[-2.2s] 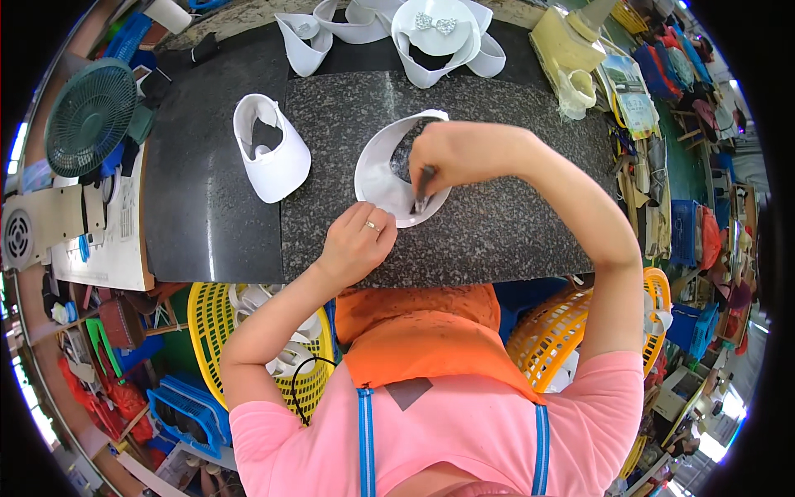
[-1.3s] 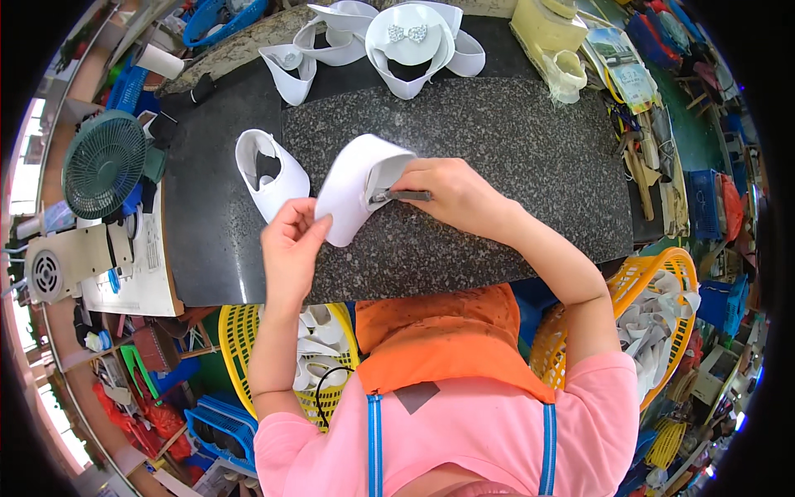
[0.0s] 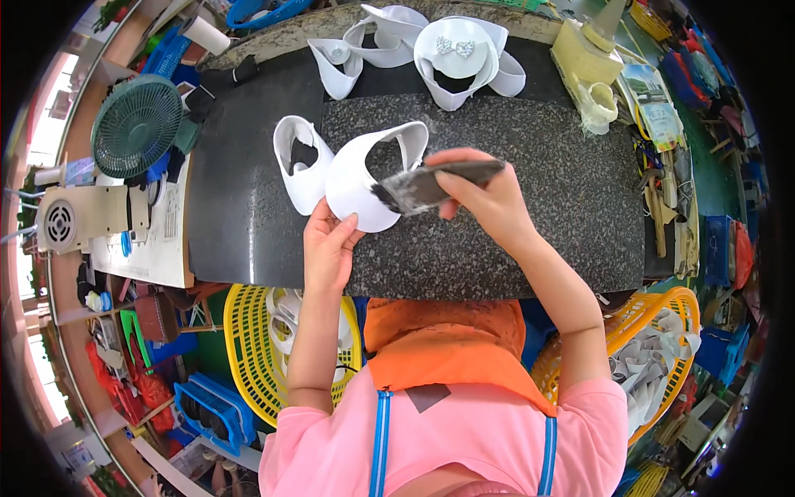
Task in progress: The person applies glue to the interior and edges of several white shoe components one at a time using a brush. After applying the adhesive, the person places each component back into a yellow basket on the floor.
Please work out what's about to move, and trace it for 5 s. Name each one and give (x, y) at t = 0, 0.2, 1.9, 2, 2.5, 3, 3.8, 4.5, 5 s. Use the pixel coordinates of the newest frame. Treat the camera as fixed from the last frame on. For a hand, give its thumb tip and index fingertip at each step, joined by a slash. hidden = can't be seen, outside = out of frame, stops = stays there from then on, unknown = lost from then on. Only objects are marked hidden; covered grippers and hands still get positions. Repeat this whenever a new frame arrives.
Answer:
dark glue brush: (435, 183) (394, 159) (515, 220) (498, 219) (533, 213) (396, 236) (612, 93) (525, 142) (386, 204)
white shoe upper: (370, 176) (372, 196) (300, 357) (283, 367) hidden hidden hidden hidden hidden
white shoe upper: (303, 164) (303, 164) (303, 164) (303, 164) (309, 157) (402, 162) (404, 163) (389, 177) (386, 168)
left hand: (354, 217)/(346, 188) (363, 226)/(354, 195) (290, 369)/(280, 376) (265, 328)/(247, 334) (286, 170)/(299, 147) (374, 175)/(381, 150) (397, 171)/(402, 159) (374, 225)/(381, 205) (376, 235)/(379, 217)
right hand: (442, 176)/(432, 164) (402, 151)/(396, 142) (511, 209)/(511, 194) (506, 217)/(506, 203) (545, 198)/(536, 181) (413, 237)/(401, 216) (610, 91)/(618, 95) (529, 141)/(521, 128) (410, 201)/(381, 195)

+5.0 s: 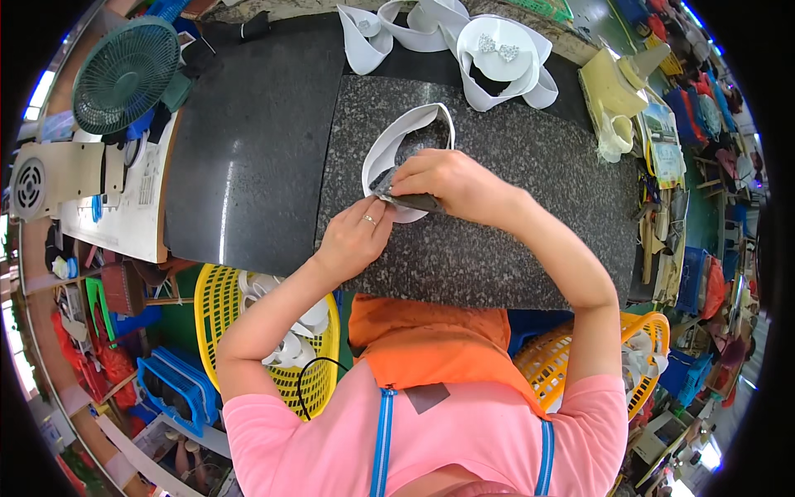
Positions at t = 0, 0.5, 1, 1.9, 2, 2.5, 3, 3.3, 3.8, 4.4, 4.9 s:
dark glue brush: (404, 195) (442, 186) (459, 171) (425, 199) (423, 178) (469, 132) (423, 170) (441, 133) (491, 191) (500, 214) (533, 227)
white shoe upper: (404, 155) (403, 170) (405, 161) (385, 151) (382, 143) (383, 143) (376, 164) (377, 173) (223, 322) (306, 341) hidden
left hand: (382, 225)/(389, 207) (390, 226)/(394, 207) (383, 218)/(395, 204) (377, 109)/(384, 106) (383, 88)/(387, 87) (377, 95)/(381, 93) (348, 189)/(351, 174) (348, 200)/(350, 184) (199, 359)/(193, 341) (298, 383)/(295, 380) (198, 287)/(197, 284)
right hand: (428, 196)/(401, 185) (448, 186)/(431, 177) (468, 168)/(453, 157) (426, 205)/(416, 193) (425, 189)/(416, 177) (481, 152)/(483, 127) (428, 169)/(418, 151) (441, 137)/(437, 120) (493, 189)/(489, 167) (498, 211)/(493, 187) (530, 226)/(534, 204)

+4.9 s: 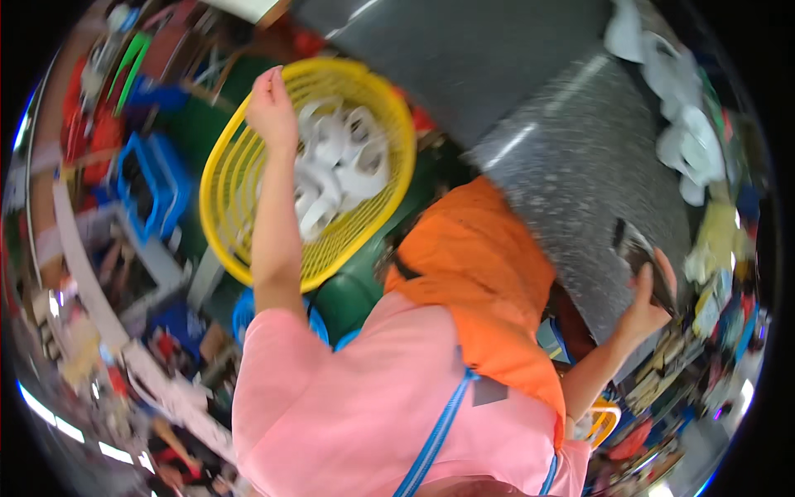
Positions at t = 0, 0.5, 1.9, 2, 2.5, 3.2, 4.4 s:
dark glue brush: (643, 263) (639, 289) (687, 197) (686, 190) (640, 63) (652, 242) (688, 260)
white shoe upper: hidden hidden (672, 67) (660, 51) (627, 71) (622, 204) (596, 154)
white shoe upper: hidden hidden outside outside (584, 38) outside outside
white shoe upper: (624, 31) (614, 16) (608, 32) stops
white shoe upper with bow: (693, 147) (693, 147) (654, 160) (659, 162) (677, 162) stops
left hand: (279, 78)/(277, 75) (624, 51)/(623, 46) (584, 14)/outside (577, 6)/outside (556, 19)/(583, 6) (585, 167)/(617, 181) (547, 178)/(573, 172)
right hand: (643, 261)/(654, 248) (640, 290)/(650, 279) (684, 210)/(682, 193) (687, 209)/(685, 192) (643, 104)/(650, 65) (650, 226)/(655, 203) (697, 256)/(691, 247)

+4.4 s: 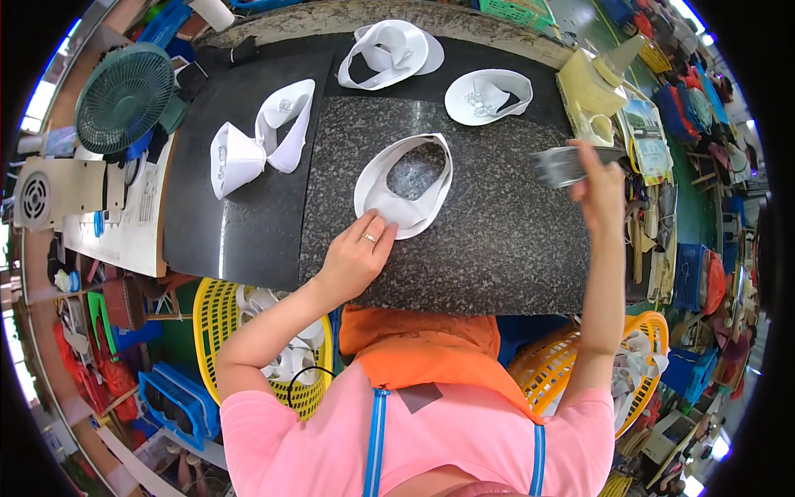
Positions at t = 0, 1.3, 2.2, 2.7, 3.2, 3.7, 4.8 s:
dark glue brush: (574, 163) (431, 211) (501, 181) (386, 187) (403, 139) (399, 147) (461, 226)
white shoe upper: (402, 188) (394, 193) (382, 170) (345, 169) (371, 154) (343, 188) (268, 294)
left hand: (380, 246)/(392, 223) (381, 247)/(385, 233) (338, 199)/(337, 192) (327, 123)/(336, 119) (340, 114)/(345, 113) (299, 204)/(303, 180) (269, 321)/(263, 316)
right hand: (576, 151)/(568, 148) (444, 205)/(428, 201) (504, 181)/(500, 163) (393, 198)/(384, 185) (416, 148)/(408, 124) (403, 142)/(394, 126) (462, 223)/(459, 205)

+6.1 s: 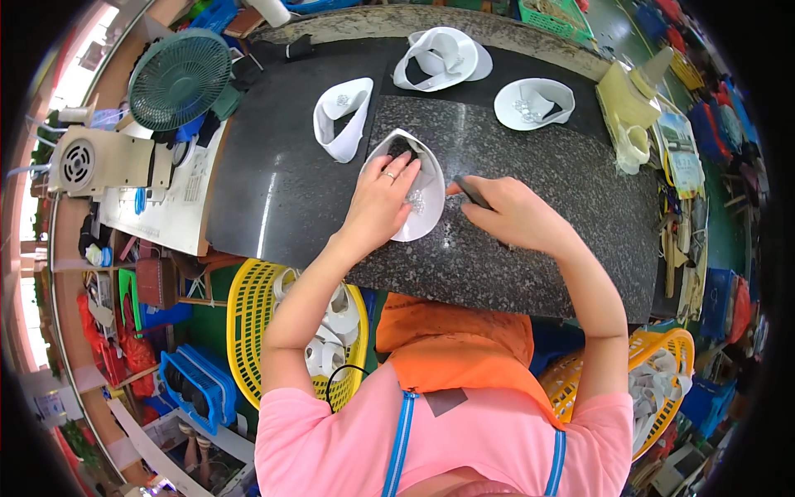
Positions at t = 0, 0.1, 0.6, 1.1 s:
dark glue brush: (475, 195) (466, 188) (663, 147) (643, 169)
white shoe upper: (407, 186) (412, 187) (427, 181) (450, 195)
left hand: (406, 202)/(413, 165) (410, 202)/(414, 159) (427, 212)/(428, 209) (433, 249)/(443, 229)
right hand: (473, 207)/(459, 193) (468, 198)/(456, 183) (655, 138)/(661, 145) (643, 156)/(646, 145)

